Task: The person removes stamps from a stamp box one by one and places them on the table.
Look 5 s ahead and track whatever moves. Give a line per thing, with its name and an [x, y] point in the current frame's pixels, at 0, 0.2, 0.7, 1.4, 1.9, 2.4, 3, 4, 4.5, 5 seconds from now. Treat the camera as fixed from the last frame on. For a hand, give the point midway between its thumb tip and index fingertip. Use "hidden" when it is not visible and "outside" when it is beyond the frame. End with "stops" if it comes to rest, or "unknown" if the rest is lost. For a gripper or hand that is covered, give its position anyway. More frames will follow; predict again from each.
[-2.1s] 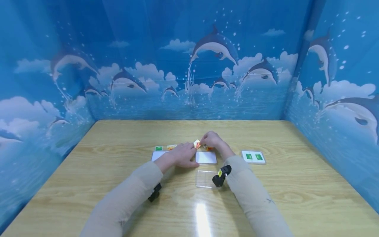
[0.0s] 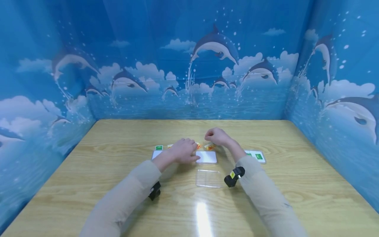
clear plastic lid: [208, 178] [208, 178] [208, 178] [208, 178] [208, 178] [207, 179] [207, 179] [206, 165] [208, 160] [207, 157]
left hand: [196, 156] [195, 155] [194, 154] [195, 164] [199, 175] [202, 180] [202, 181] [201, 167] [199, 162] [199, 158]
right hand: [205, 139] [206, 141] [208, 148] [214, 164] [213, 175] [213, 178] [213, 180] [213, 165] [213, 161] [213, 158]

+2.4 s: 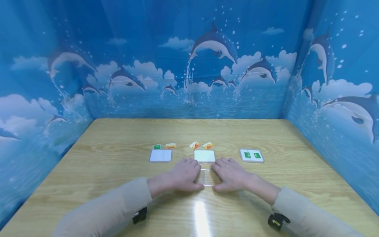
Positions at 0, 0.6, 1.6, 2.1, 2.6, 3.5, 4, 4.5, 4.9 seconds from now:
clear plastic lid: [205, 178] [206, 178] [205, 164] [206, 159] [206, 157] stops
left hand: [200, 179] [200, 180] [199, 167] [198, 161] [198, 158] stops
right hand: [211, 177] [212, 179] [211, 164] [211, 160] [211, 157] stops

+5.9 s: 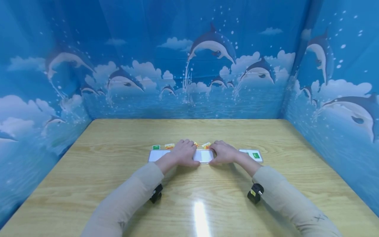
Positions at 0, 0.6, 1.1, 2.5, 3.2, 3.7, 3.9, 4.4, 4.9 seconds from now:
left hand: [196, 157] [197, 158] [197, 157] [202, 153] [215, 150] [229, 150] [234, 152] [241, 156] [243, 159]
right hand: [208, 156] [207, 156] [205, 157] [212, 154] [230, 147] [243, 147] [248, 150] [252, 153] [252, 155]

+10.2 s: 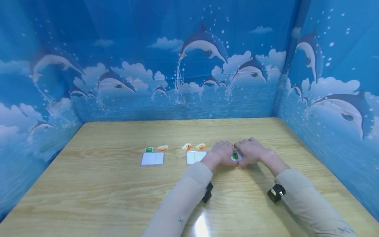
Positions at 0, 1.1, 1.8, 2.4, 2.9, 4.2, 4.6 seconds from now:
clear plastic lid: [238, 155] [239, 154] [244, 155] [246, 169] [241, 179] stops
right hand: [236, 157] [236, 152] [247, 154] [245, 169] [240, 179] [240, 173] [245, 159]

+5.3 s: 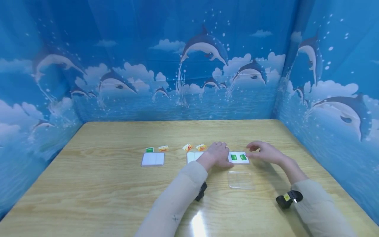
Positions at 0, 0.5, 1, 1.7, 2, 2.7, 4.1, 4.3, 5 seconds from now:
green stamp: [243, 157] [243, 157] [243, 157] [244, 156] [244, 155] [245, 155] [238, 145] [235, 144] [230, 146]
right hand: [246, 151] [242, 152] [242, 155] [243, 156] [243, 156] [246, 155] [241, 143] [238, 143] [233, 144]

